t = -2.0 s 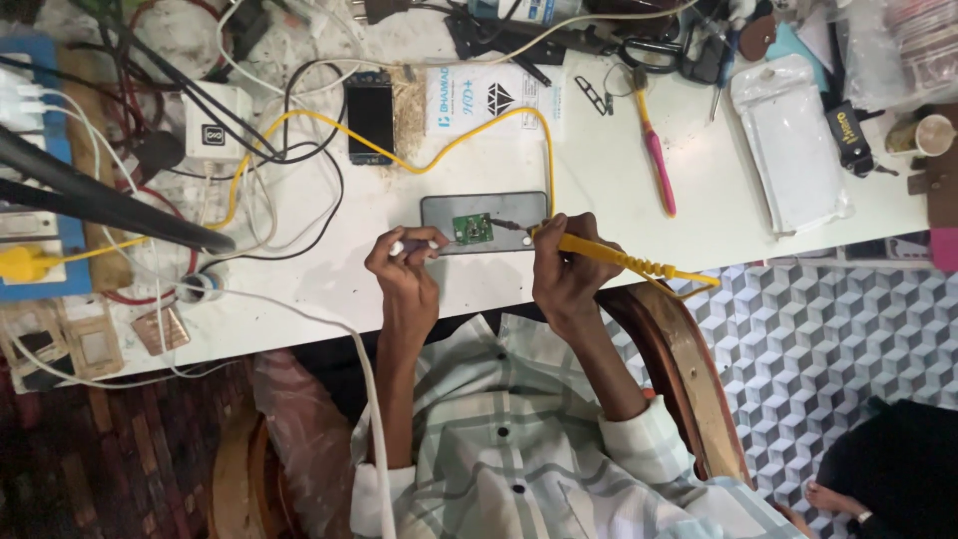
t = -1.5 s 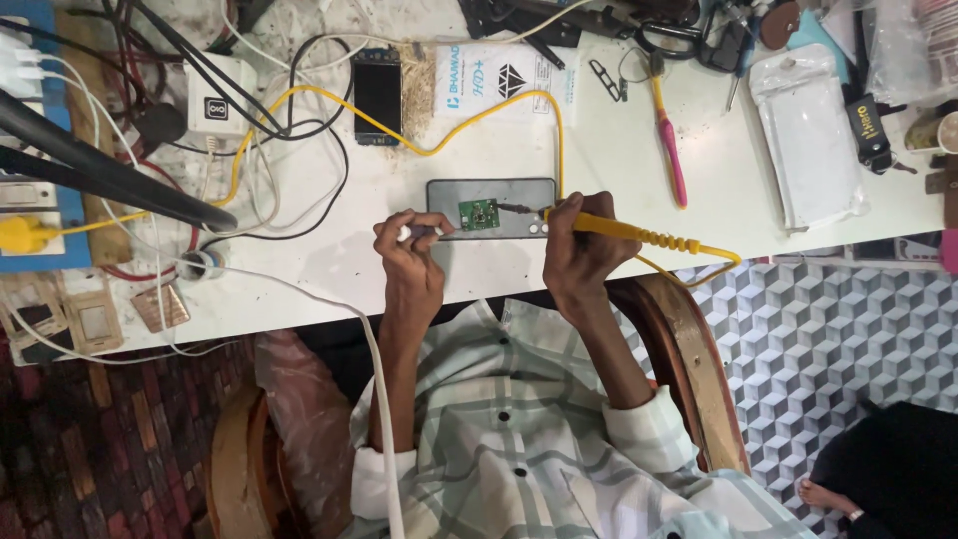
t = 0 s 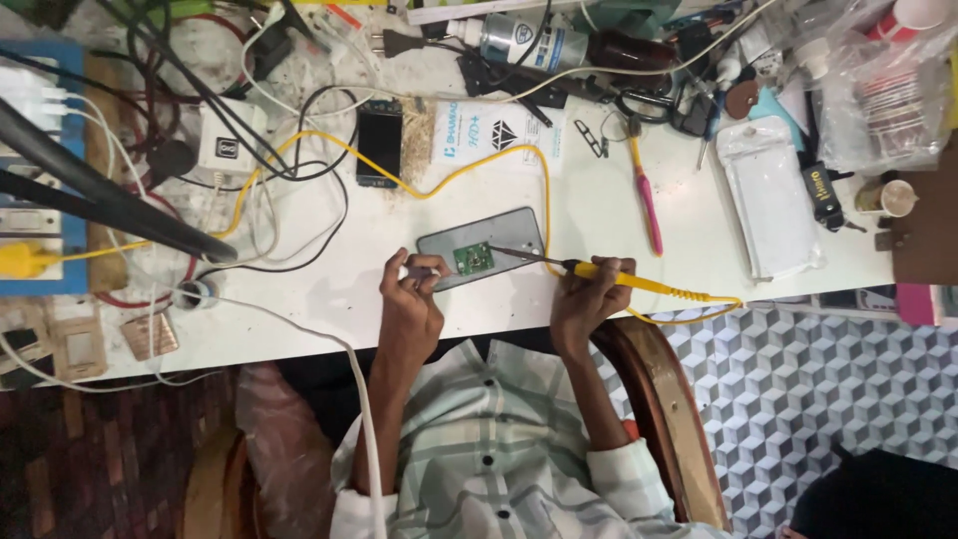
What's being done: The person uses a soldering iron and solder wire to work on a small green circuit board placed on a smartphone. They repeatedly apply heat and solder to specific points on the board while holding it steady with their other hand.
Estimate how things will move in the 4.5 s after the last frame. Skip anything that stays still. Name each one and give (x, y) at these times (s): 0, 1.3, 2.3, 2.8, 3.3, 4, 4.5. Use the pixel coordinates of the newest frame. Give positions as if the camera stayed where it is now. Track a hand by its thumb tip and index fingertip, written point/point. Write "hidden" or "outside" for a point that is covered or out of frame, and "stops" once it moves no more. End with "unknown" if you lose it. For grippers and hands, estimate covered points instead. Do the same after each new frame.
yellow soldering iron: (602, 274) (598, 269) (580, 285) (566, 268) (556, 276) (575, 269) (561, 306)
left hand: (427, 278)/(405, 251) (434, 281)/(419, 255) (433, 279)/(423, 262) (440, 291)/(430, 266) (438, 284)/(430, 267) (439, 291)/(441, 266) (436, 282)/(444, 271)
right hand: (617, 259)/(596, 267) (618, 258)/(598, 267) (545, 246)/(552, 259) (517, 255)/(531, 239) (507, 262)/(509, 249) (538, 268)/(526, 242) (541, 294)/(536, 271)

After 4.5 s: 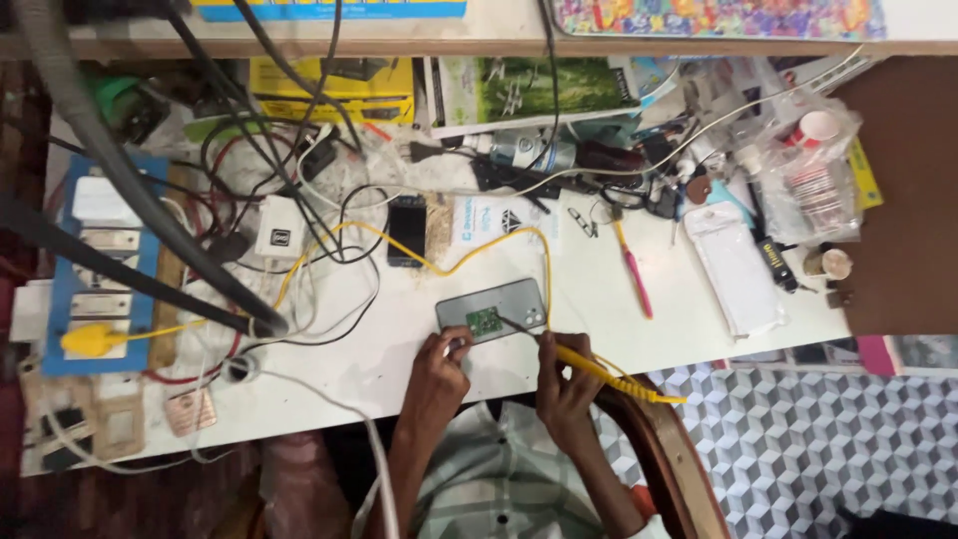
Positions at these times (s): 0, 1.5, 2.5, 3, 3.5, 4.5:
yellow soldering iron: (581, 362) (627, 349) (608, 325) (605, 326) (603, 324) (579, 324)
small tube of solder wire: (454, 346) (454, 327) stops
left hand: (462, 349)/(470, 339) (460, 337)/(462, 325) (449, 335)/(441, 310) (452, 340)/(446, 315) (453, 337)/(449, 318) (452, 335)/(457, 324)
right hand: (560, 354)/(556, 332) (623, 332)/(612, 332) (619, 313)/(607, 324) (614, 310)/(604, 321) (610, 310)/(597, 320) (551, 311)/(550, 290)

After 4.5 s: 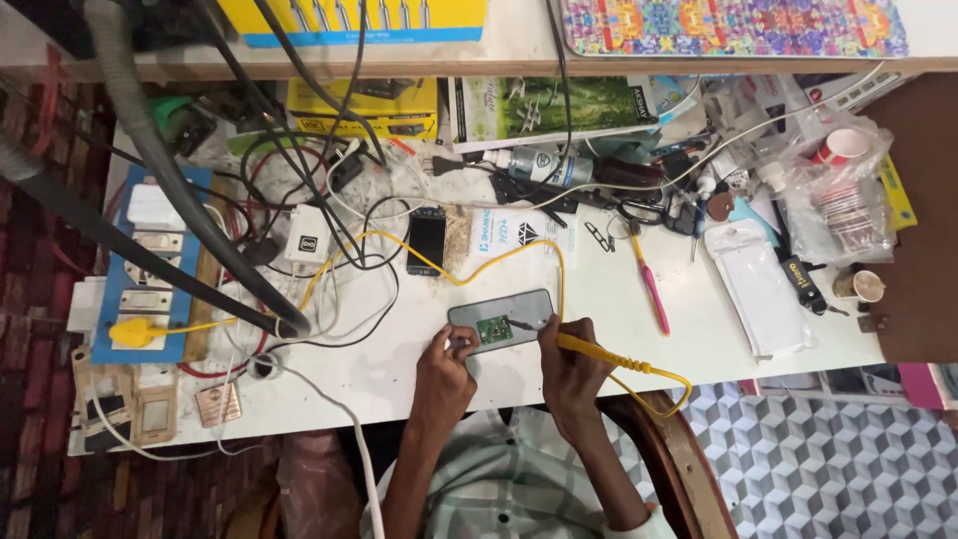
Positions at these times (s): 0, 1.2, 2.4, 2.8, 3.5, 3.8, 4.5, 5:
yellow soldering iron: (582, 346) (558, 336) (575, 336) (616, 341) (613, 346) (612, 345) (612, 346) (610, 353)
right hand: (555, 332)/(554, 310) (530, 317)/(535, 320) (543, 318)/(549, 331) (625, 326)/(616, 337) (614, 331)/(610, 341) (613, 330)/(610, 340) (607, 332)/(604, 342) (613, 341)/(608, 347)

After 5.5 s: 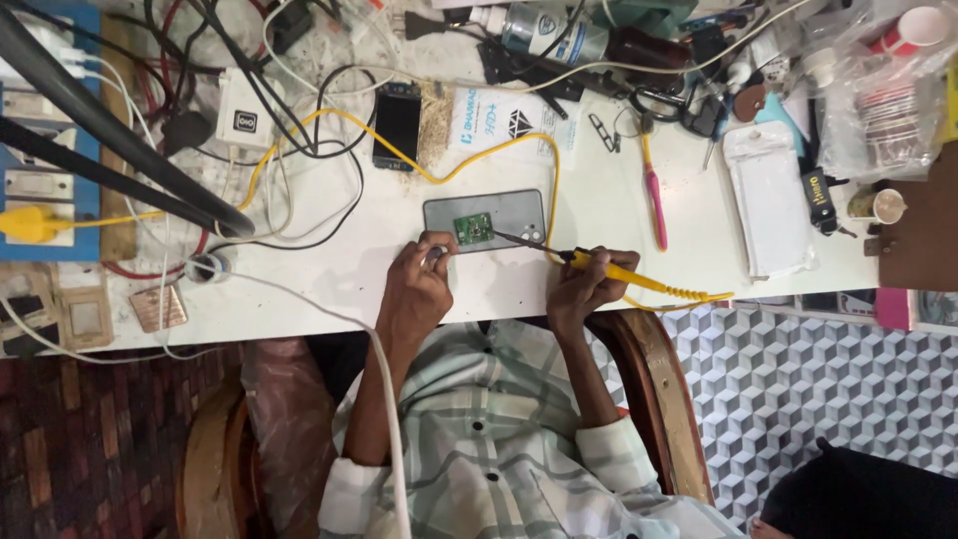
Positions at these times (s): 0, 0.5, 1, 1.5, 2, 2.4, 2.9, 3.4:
yellow soldering iron: (599, 265) (608, 261) (608, 267) (607, 268) (595, 243) (598, 241) (596, 244) (615, 262)
right hand: (610, 249)/(600, 254) (618, 250)/(609, 254) (615, 251)/(610, 255) (613, 253)/(607, 262) (550, 213)/(562, 227) (548, 221)/(561, 236) (555, 229)/(567, 240) (620, 247)/(611, 257)

